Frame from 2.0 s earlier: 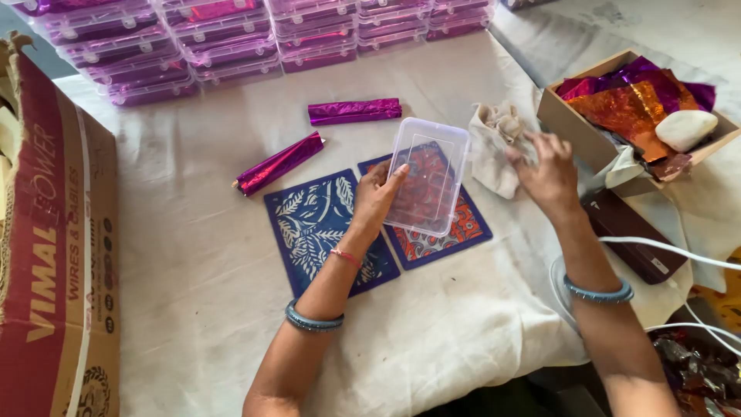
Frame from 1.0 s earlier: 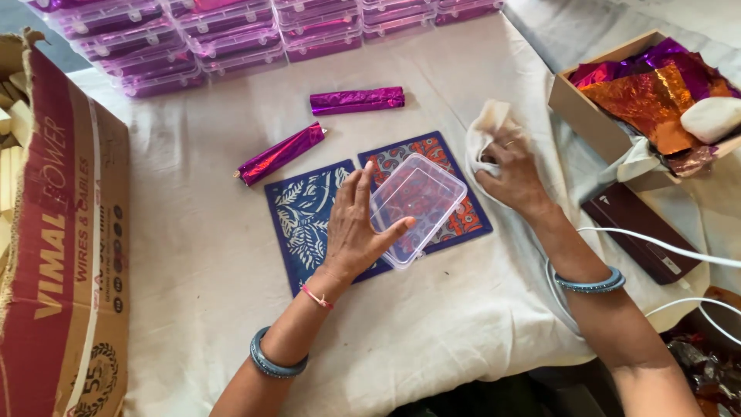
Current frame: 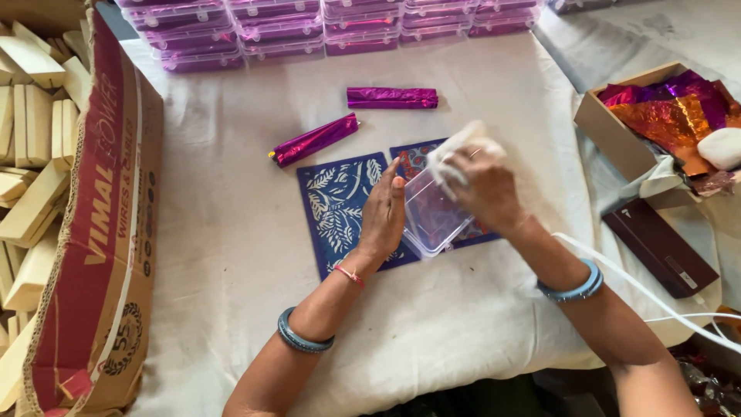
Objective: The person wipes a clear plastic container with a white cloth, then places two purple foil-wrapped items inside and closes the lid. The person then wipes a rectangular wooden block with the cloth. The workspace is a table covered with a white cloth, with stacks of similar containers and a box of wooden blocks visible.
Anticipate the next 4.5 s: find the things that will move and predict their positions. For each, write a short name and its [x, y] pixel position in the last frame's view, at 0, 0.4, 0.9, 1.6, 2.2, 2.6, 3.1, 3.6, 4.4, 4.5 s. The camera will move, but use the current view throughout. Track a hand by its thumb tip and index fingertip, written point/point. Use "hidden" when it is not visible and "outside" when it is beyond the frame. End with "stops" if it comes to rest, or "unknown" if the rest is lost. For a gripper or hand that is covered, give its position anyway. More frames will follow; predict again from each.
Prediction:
white wiping cloth: [461, 155] [425, 172] [424, 175] [437, 194] [461, 157] [431, 169] [455, 194] [457, 174] [475, 180] [475, 183]
left hand: [399, 180]/[396, 159] [394, 178]/[392, 158] [393, 177]/[393, 158] [399, 178]/[404, 171] [401, 178]/[404, 169] [398, 177]/[405, 168] [403, 180]/[404, 169] [406, 181]/[410, 182] stops
right hand: [440, 180]/[443, 163] [407, 218]/[405, 200] [417, 216]/[408, 196] [423, 236]/[420, 222] [455, 171]/[458, 159] [418, 210]/[408, 190] [461, 238]/[454, 237] [444, 210]/[440, 195] [472, 193]/[475, 180] [474, 196]/[478, 184]

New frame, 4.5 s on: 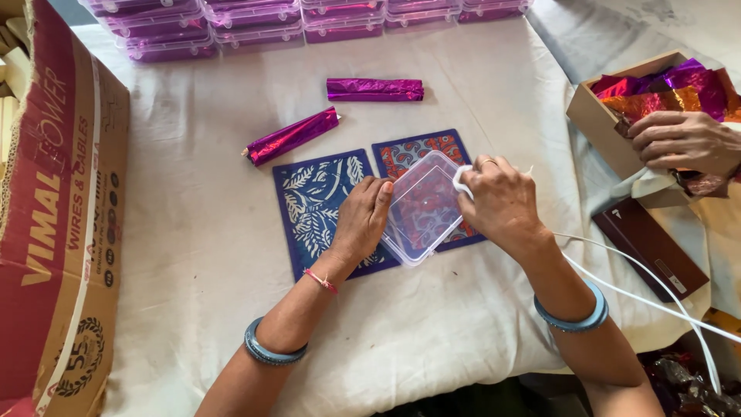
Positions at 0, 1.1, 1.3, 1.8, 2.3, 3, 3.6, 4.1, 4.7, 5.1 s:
clear plastic hinged container: [425, 207] [437, 211] [430, 216] [437, 214] [434, 205] [430, 194] [429, 207] [421, 198] [411, 200] [415, 195]
white wiping cloth: [462, 181] [413, 179] [427, 174] [492, 168] [488, 177] [487, 164] [466, 165] [455, 176] [449, 171] [456, 168]
left hand: [388, 183]/[394, 183] [389, 187]/[390, 194] [392, 188]/[393, 194] [400, 198]/[396, 189] [393, 191]/[391, 188] [391, 185]/[384, 170] [457, 268]/[424, 181] [414, 249]/[408, 187] [399, 258]/[403, 193] [415, 240]/[405, 193]
right hand: [461, 195]/[465, 182] [411, 241]/[395, 229] [428, 227]/[418, 217] [492, 183]/[490, 173] [491, 169]/[479, 169] [489, 146]/[483, 142] [474, 151]/[467, 149] [452, 172]/[452, 159] [447, 175]/[444, 162] [456, 162]/[455, 150]

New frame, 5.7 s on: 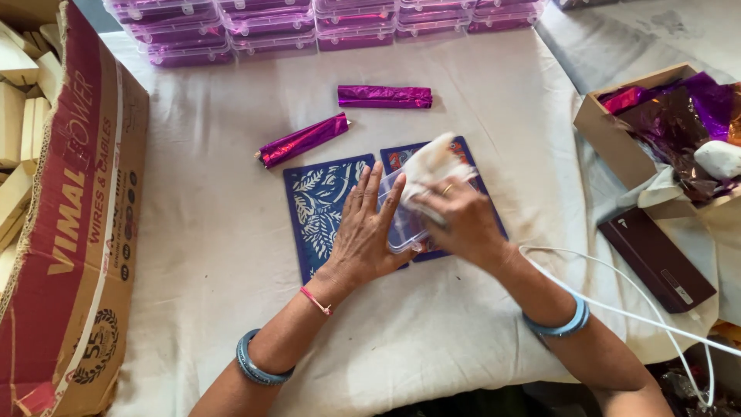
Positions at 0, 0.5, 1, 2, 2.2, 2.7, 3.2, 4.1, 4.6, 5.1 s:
clear plastic hinged container: [417, 204] [420, 198] [424, 208] [415, 221] [414, 220] [412, 220] [412, 216] [409, 208] [426, 209] [435, 234]
white wiping cloth: [432, 169] [458, 163] [468, 156] [468, 163] [465, 164] [463, 161] [459, 160] [443, 177] [410, 215] [447, 159]
left hand: [421, 252]/[401, 174] [428, 241]/[397, 191] [423, 239]/[395, 194] [389, 200]/[380, 201] [377, 190]/[371, 208] [370, 187]/[371, 213] [368, 186]/[375, 203] [357, 182]/[380, 184] [377, 201]/[401, 201] [401, 213]/[424, 210]
right hand: [422, 217]/[413, 198] [452, 173]/[452, 160] [476, 162]/[482, 151] [467, 182]/[481, 167] [463, 182]/[476, 168] [460, 181]/[473, 169] [456, 178]/[469, 162] [452, 192]/[454, 173] [398, 253]/[385, 225] [443, 186]/[447, 160]

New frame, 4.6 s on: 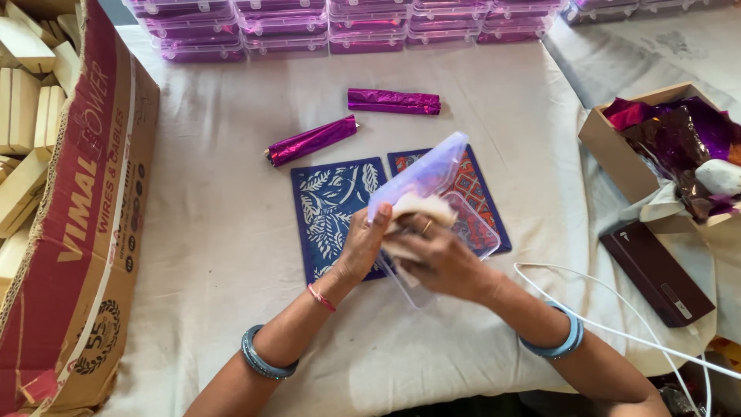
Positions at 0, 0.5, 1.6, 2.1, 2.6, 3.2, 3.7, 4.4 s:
clear plastic hinged container: [432, 215] [440, 241] [434, 230] [432, 225] stops
white wiping cloth: [417, 220] [456, 167] [432, 207] [450, 187] [452, 180] [454, 182] [440, 195] [436, 196]
left hand: [385, 206]/[408, 206] [408, 219]/[430, 216] [396, 208]/[409, 204] [399, 211]/[410, 201] [397, 211]/[409, 197] [399, 211]/[411, 196] [399, 212]/[409, 197] [398, 212]/[408, 204]
right hand: [403, 258]/[392, 229] [450, 193]/[456, 167] [423, 239]/[411, 220] [439, 211]/[435, 191] [440, 209]/[435, 190] [444, 206]/[439, 188] [431, 220]/[423, 205] [428, 224]/[421, 205]

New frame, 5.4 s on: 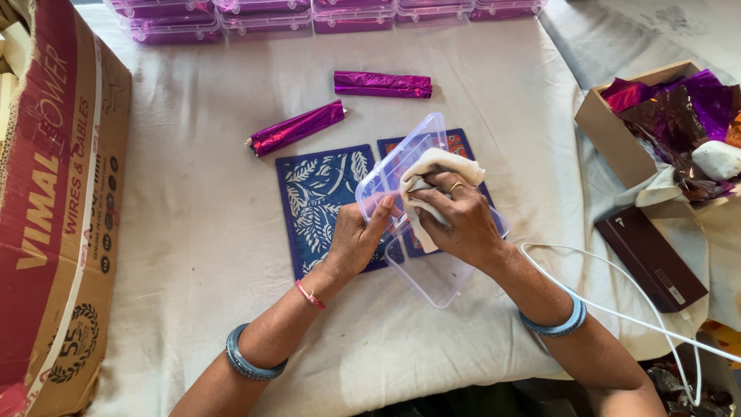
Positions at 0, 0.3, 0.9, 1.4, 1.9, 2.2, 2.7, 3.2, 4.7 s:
clear plastic hinged container: [425, 211] [427, 208] [428, 215] [434, 221] [437, 221] [433, 218] [436, 220] [442, 220] [430, 195]
white wiping cloth: [431, 182] [430, 185] [437, 184] [452, 171] [424, 214] [449, 177] [453, 176] [442, 222] [408, 213]
left hand: [390, 199]/[399, 212] [391, 199]/[401, 193] [378, 196]/[402, 182] [387, 205]/[411, 184] [377, 205]/[410, 183] [379, 203]/[411, 184] [396, 214]/[412, 185] [410, 218]/[413, 186] [396, 200]/[397, 182]
right hand: [419, 211]/[413, 194] [422, 210]/[417, 192] [422, 212]/[421, 184] [431, 192]/[438, 164] [414, 249]/[396, 238] [442, 202]/[437, 177] [453, 179]/[455, 151] [429, 231]/[436, 218] [401, 248]/[393, 230]

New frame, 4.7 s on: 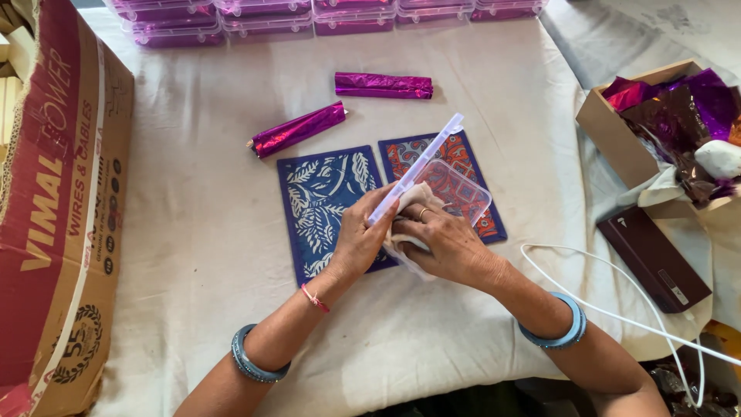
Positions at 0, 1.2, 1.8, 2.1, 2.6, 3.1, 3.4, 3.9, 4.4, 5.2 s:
white wiping cloth: [409, 215] [429, 197] [410, 210] [433, 202] [440, 235] [413, 279] [407, 280] [437, 232] [429, 237] [416, 247]
left hand: [397, 202]/[398, 184] [394, 200]/[402, 197] [392, 206]/[404, 186] [407, 218]/[412, 182] stops
right hand: [402, 249]/[394, 232] [419, 226]/[416, 207] [401, 241]/[392, 223] [430, 202]/[430, 179] [421, 226]/[428, 221] [404, 253]/[393, 239] [393, 255]/[389, 241] [436, 199]/[440, 181] [422, 214]/[424, 194] [415, 254]/[403, 228]

